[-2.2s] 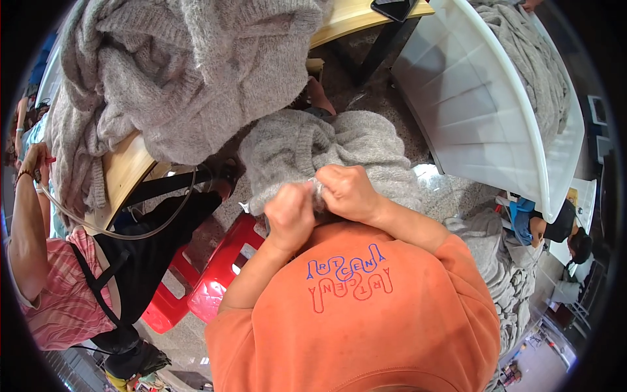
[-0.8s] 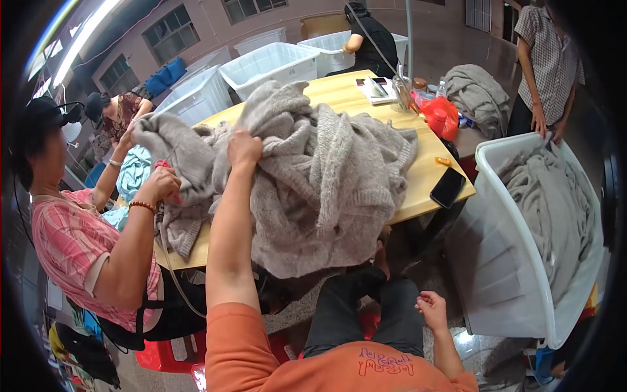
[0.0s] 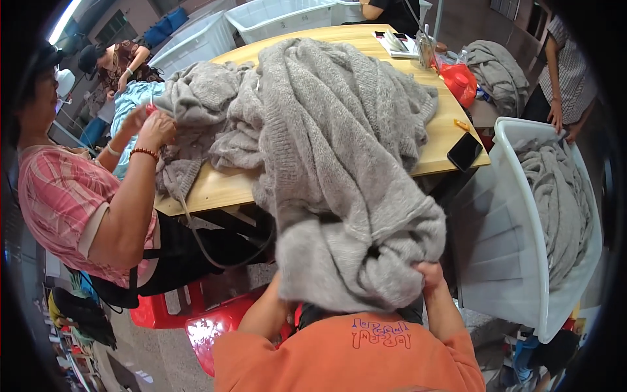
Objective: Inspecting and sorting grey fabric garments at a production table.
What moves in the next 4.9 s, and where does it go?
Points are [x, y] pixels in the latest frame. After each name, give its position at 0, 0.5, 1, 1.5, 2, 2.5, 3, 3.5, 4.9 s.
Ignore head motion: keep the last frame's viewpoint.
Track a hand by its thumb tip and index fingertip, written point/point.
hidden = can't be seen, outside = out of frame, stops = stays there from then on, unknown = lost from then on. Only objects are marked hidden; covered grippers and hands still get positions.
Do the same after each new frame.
grey knit sweater: [353, 211] [360, 227] [396, 215] [300, 231] [373, 278] [372, 286] [350, 283] [381, 263] [382, 266]
left hand: [330, 242]/[330, 237] [372, 264]/[383, 252] [334, 184]/[347, 157] [191, 143]/[186, 136] [344, 261]/[357, 241] [340, 236]/[342, 223] [239, 273]/[233, 227] [431, 294]/[438, 285] [384, 288]/[386, 287]
right hand: [415, 267]/[405, 240] [422, 289]/[425, 264] [475, 314]/[491, 313] [472, 303]/[486, 298] [447, 302]/[455, 292] [428, 303]/[431, 292] [438, 293]/[440, 286] [428, 312]/[435, 300] [392, 290]/[396, 285]

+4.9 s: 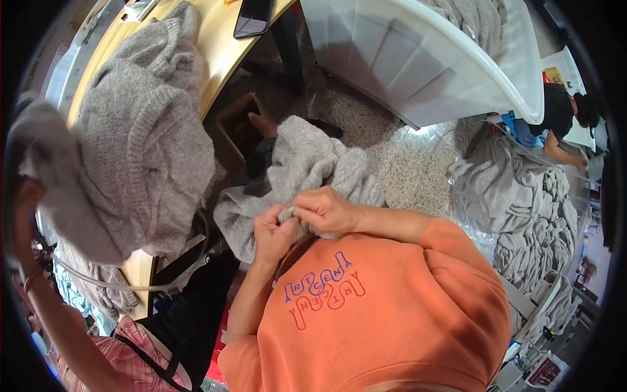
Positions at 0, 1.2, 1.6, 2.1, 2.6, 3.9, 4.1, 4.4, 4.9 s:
grey knit sweater: [299, 176] [315, 186] [319, 182] [302, 260] [313, 174] [289, 179] [287, 178] [289, 177] [302, 167]
left hand: [293, 219]/[294, 215] [119, 323]/[116, 303] [102, 338]/[96, 317] [61, 344]/[41, 318] [258, 208]/[260, 206] [275, 207]/[279, 203] [274, 209]/[277, 203] [268, 212]/[270, 205] [270, 203]/[270, 201]
right hand: [298, 217]/[298, 208] [366, 139]/[363, 136] [379, 133]/[372, 124] [435, 143]/[427, 122] [349, 212]/[334, 202] [290, 211]/[288, 210] [287, 205]/[282, 205] [284, 202]/[278, 199] [283, 199]/[281, 194]

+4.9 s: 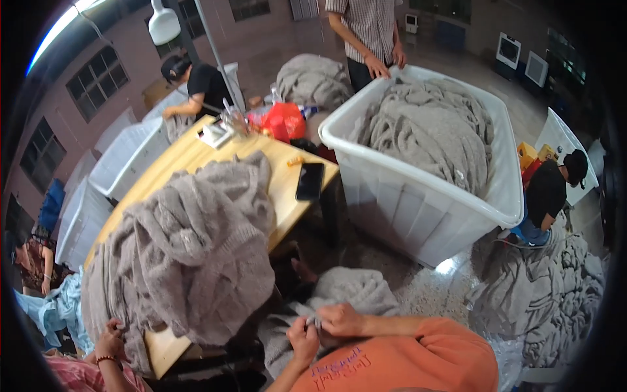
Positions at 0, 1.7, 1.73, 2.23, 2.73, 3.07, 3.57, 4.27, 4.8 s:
grey knit sweater: [338, 299] [323, 307] [323, 307] [324, 308] [329, 309] [329, 306] [352, 300] [351, 298] [344, 302]
left hand: [312, 322]/[311, 320] [326, 323]/[329, 324] [326, 323]/[329, 324] [326, 324]/[328, 325] [301, 317]/[302, 318] [329, 316]/[328, 318] [324, 326]/[327, 325] [319, 330]/[321, 326] [318, 331]/[318, 327]
right hand: [322, 320]/[321, 316] [332, 320]/[326, 316] [332, 320]/[325, 315] [328, 323]/[325, 315] [368, 302]/[360, 296] [353, 340]/[345, 338] [336, 331]/[336, 327] [331, 330]/[324, 326] [334, 327]/[334, 326]

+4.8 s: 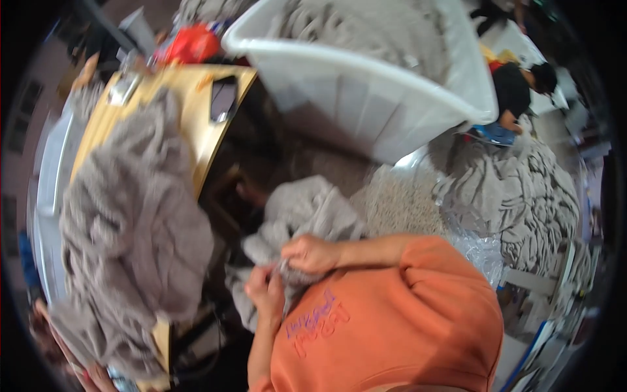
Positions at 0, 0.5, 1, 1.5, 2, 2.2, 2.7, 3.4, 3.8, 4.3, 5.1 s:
grey knit sweater: [294, 230] [274, 237] [312, 220] [281, 229] [278, 235] [275, 237] [278, 236] [278, 236] [278, 238] [284, 239] [308, 222]
left hand: [275, 272]/[274, 268] [282, 266]/[281, 264] [265, 262]/[267, 261] [282, 255]/[281, 255] [280, 261]/[282, 264] [279, 265]/[281, 267] [278, 262]/[282, 264] [274, 260]/[277, 263] [276, 261]/[279, 262] [249, 264]/[255, 261] [267, 258]/[268, 263]
right hand: [291, 264]/[290, 262] [299, 259]/[294, 258] [284, 258]/[289, 254] [286, 256]/[288, 254] [292, 257]/[287, 257] [284, 263]/[285, 263] [286, 263]/[295, 266] [292, 262]/[289, 265] [293, 267]/[293, 266] [324, 232]/[312, 231] [295, 281]/[302, 274]

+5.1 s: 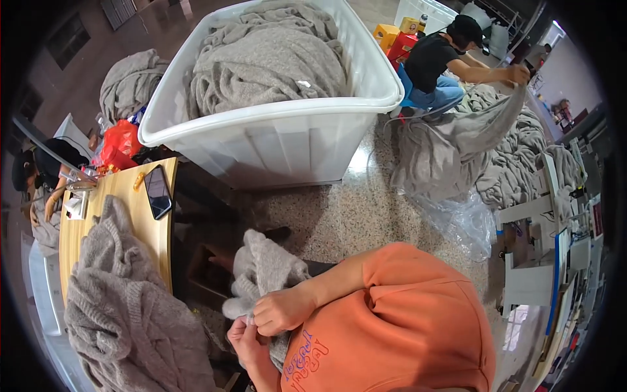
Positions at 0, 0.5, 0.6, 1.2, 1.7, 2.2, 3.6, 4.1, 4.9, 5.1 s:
grey knit sweater: [266, 279] [267, 275] [269, 275] [268, 279] [270, 279] [271, 286] [271, 283] [255, 293] [243, 298] [245, 297]
left hand: [247, 321]/[250, 326] [251, 321]/[253, 324] [249, 323]/[252, 325] [254, 329]/[254, 327] [252, 329]/[252, 329] [252, 327]/[250, 329] [226, 332]/[229, 320] [232, 337]/[233, 329] [255, 314]/[259, 316] [258, 315]/[259, 314]
right hand: [275, 333]/[278, 326] [266, 327]/[265, 322] [264, 327]/[263, 322] [265, 322]/[263, 319] [266, 323]/[266, 318] [275, 287]/[273, 282] [282, 288]/[274, 285] [284, 268]/[271, 269] [273, 315]/[264, 315] [271, 311]/[263, 314]

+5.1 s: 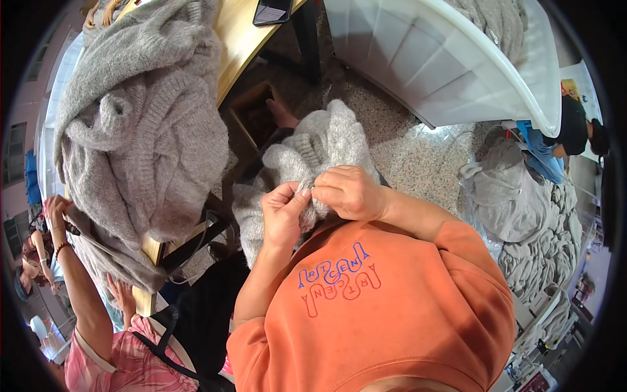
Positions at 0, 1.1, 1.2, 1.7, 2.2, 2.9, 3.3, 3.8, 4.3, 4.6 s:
grey knit sweater: [309, 162] [306, 167] [305, 168] [302, 168] [308, 176] [309, 183] [296, 186] hidden outside outside
grey knit sweater: hidden hidden hidden hidden hidden hidden [116, 81] [116, 81] [116, 81] [103, 89]
left hand: [307, 190]/[309, 190] [301, 193]/[303, 192] [302, 193]/[304, 193] [306, 197]/[309, 194] [286, 229]/[289, 226] [274, 246]/[270, 228] [256, 243]/[246, 236] [388, 44]/outside [178, 146]/[149, 129] [160, 149]/[153, 141]
right hand: [326, 197]/[318, 194] [330, 192]/[316, 188] [329, 196]/[316, 192] [326, 193]/[320, 186] [376, 160]/[368, 152] [380, 198]/[370, 165] [362, 172]/[356, 164] [496, 91]/[519, 66] [360, 186]/[352, 170] [345, 201]/[338, 181]

